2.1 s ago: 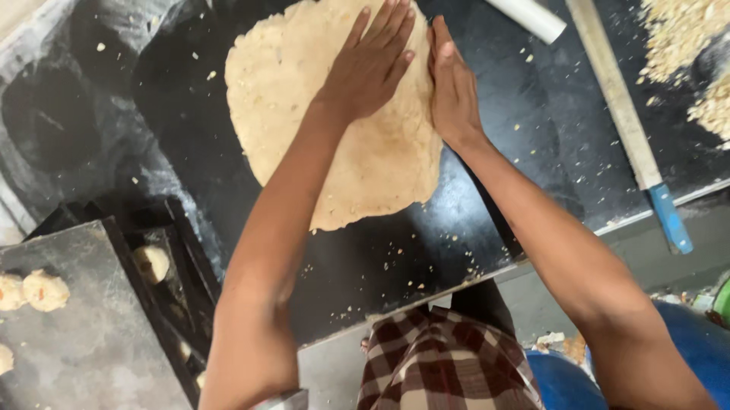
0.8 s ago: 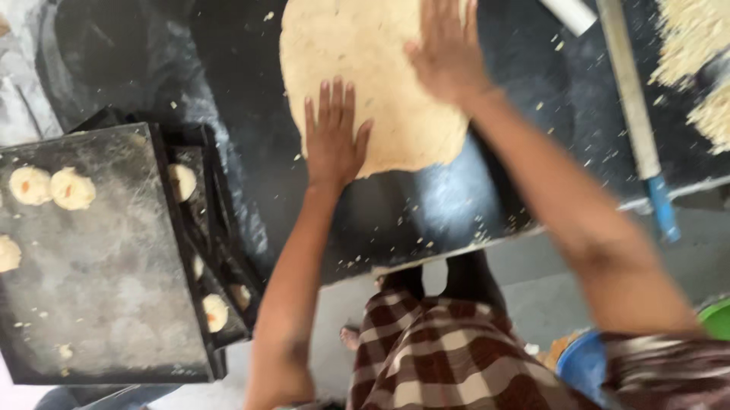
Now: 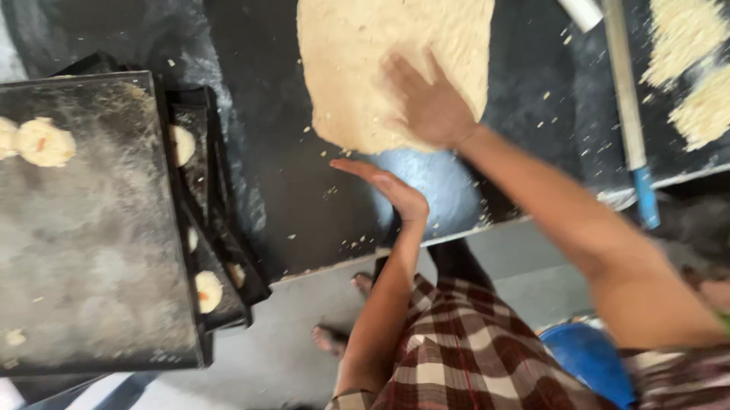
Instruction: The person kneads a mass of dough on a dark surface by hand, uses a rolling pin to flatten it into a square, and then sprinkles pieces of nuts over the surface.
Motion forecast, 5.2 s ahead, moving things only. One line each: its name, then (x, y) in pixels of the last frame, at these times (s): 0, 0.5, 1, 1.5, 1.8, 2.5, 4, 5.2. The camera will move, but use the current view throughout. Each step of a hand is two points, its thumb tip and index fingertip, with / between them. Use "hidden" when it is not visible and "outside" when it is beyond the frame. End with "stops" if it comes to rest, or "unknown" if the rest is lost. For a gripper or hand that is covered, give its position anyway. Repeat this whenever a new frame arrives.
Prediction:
pale dough slab: (394, 57) (381, 66) (413, 45) (428, 40) (425, 46) outside outside outside
left hand: (371, 172)/(334, 160) (391, 168)/(350, 167) (358, 157)/(325, 147) (358, 161)/(327, 152) (352, 133)/(324, 144) (367, 24)/outside (345, 4)/outside outside
right hand: (382, 116)/(377, 66) (357, 125)/(333, 86) (368, 118)/(345, 82) (350, 111)/(323, 85) (386, 119)/(359, 91) outside outside (293, 10)/outside

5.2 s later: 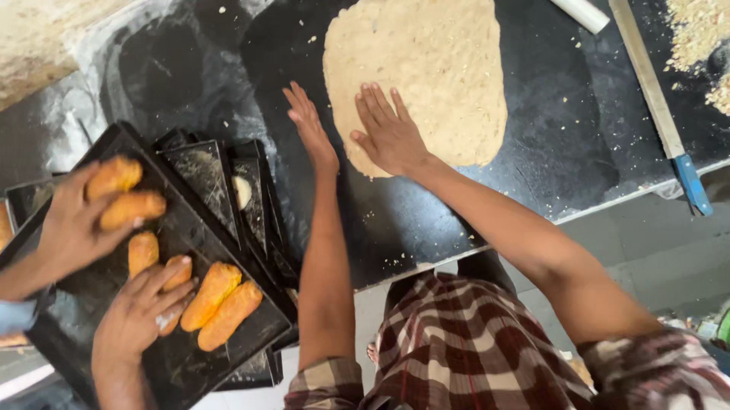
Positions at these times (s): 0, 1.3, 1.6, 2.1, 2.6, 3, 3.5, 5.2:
pale dough slab: (415, 82) (407, 74) (393, 67) (378, 94) (372, 92) (378, 91) (393, 81) (386, 108)
left hand: (291, 112)/(286, 88) (402, 96)/(379, 61) (388, 92)/(364, 55) (391, 120)/(363, 95) (390, 123)/(375, 90) (382, 124)/(364, 95) (398, 116)/(381, 79) (402, 156)/(373, 119)
right hand: (356, 129)/(363, 87) (720, 18)/outside outside (583, 48)/(581, 20) (378, 124)/(385, 76) (489, 36)/(500, 35) outside unknown

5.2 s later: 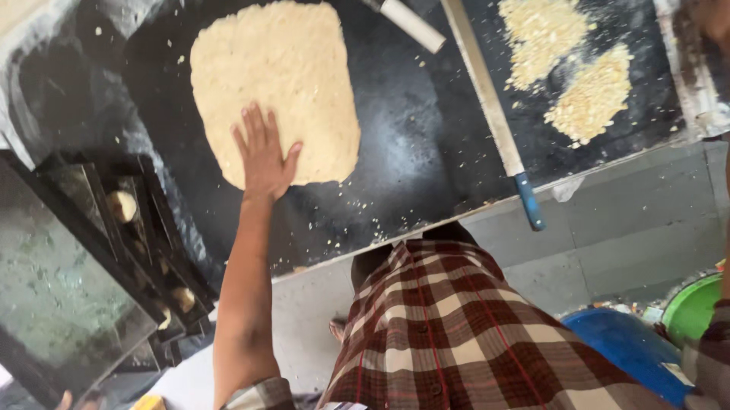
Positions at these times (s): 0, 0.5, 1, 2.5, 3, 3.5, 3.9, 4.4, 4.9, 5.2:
pale dough slab: (275, 96) (206, 122) (208, 126) (206, 80) (218, 69) (209, 70) (239, 63) (266, 45) (264, 47) (259, 42)
red-handled dough scraper: hidden hidden hidden hidden (192, 121) (190, 140) (180, 95) (253, 164) (293, 105) (306, 105)
left hand: (300, 143)/(266, 108) (283, 164)/(249, 121) (234, 163)/(207, 116) (235, 108)/(207, 80) (242, 105)/(220, 78) (244, 105)/(210, 82) (237, 103)/(221, 73) (278, 99)/(282, 65) (278, 93)/(291, 66) (311, 100)/(325, 75)

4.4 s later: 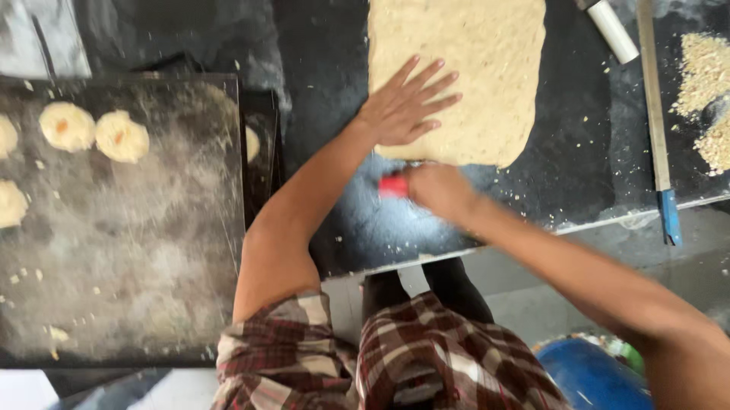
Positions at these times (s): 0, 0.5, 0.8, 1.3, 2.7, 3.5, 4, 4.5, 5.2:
pale dough slab: (456, 71) (429, 71) (420, 64) (411, 67) (404, 72) (433, 74) (461, 86) (454, 78) (478, 64)
red-handled dough scraper: (396, 184) (461, 136) (471, 139) (515, 178) outside outside outside (360, 50) (410, 140)
left hand: (437, 125)/(461, 95) (436, 119)/(460, 98) (468, 137)/(486, 118) (471, 121)/(493, 104) (489, 51)/(494, 3) (438, 81)/(458, 19) (443, 61)/(451, 2) (451, 114)/(432, 63) (476, 117)/(459, 67)
right hand: (403, 189)/(398, 178) (452, 161)/(452, 160) (473, 160)/(474, 157) (509, 180)/(508, 171) outside outside outside (369, 41)/(355, 51) (405, 127)/(402, 131)

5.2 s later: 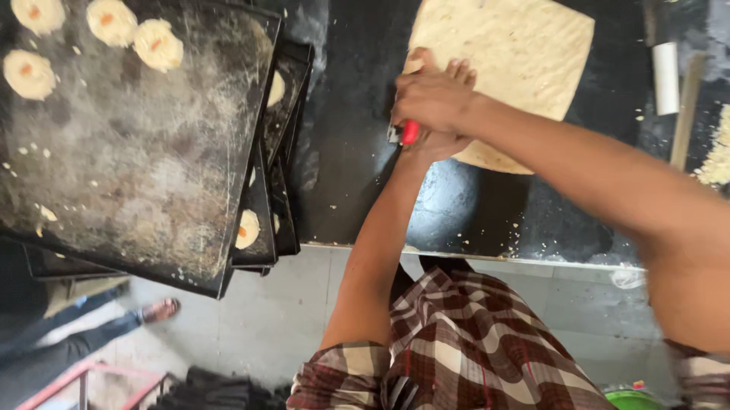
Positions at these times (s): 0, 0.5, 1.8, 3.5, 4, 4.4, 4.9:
pale dough slab: (497, 74) (506, 77) (551, 101) stops
red-handled dough scraper: (406, 132) (416, 179) (647, 192) stops
left hand: (479, 126)/(473, 71) (465, 104)/(487, 75) (412, 230)/(407, 212) unknown
right hand: (406, 119)/(402, 123) (429, 191)/(428, 178) (486, 174)/(477, 145) outside outside outside outside

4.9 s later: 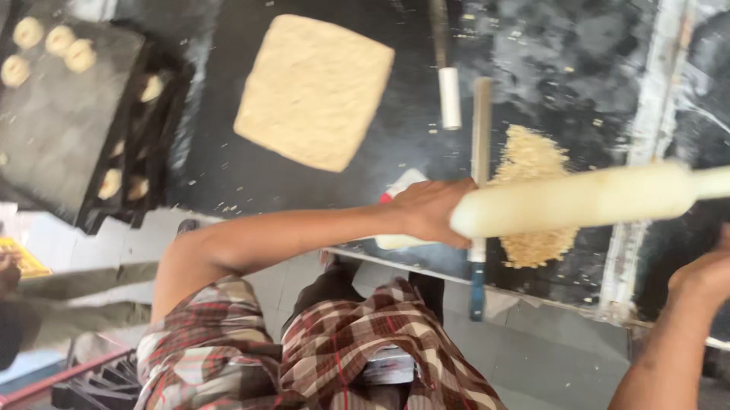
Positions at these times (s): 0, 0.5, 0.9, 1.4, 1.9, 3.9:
white rolling pin: (574, 199) (301, 128) (287, 104) (304, 38) (315, 28) (290, 28)
left hand: (464, 245)/(476, 194) (258, 137)/(271, 101) (243, 106)/(259, 68) (196, 27)/outside (207, 23)/outside (174, 22)/(181, 4)
right hand: (723, 219)/(718, 209) (430, 158)/(431, 158) (399, 137)/(406, 136) (411, 58)/(420, 59) (425, 45)/(432, 48) (405, 33)/(412, 42)

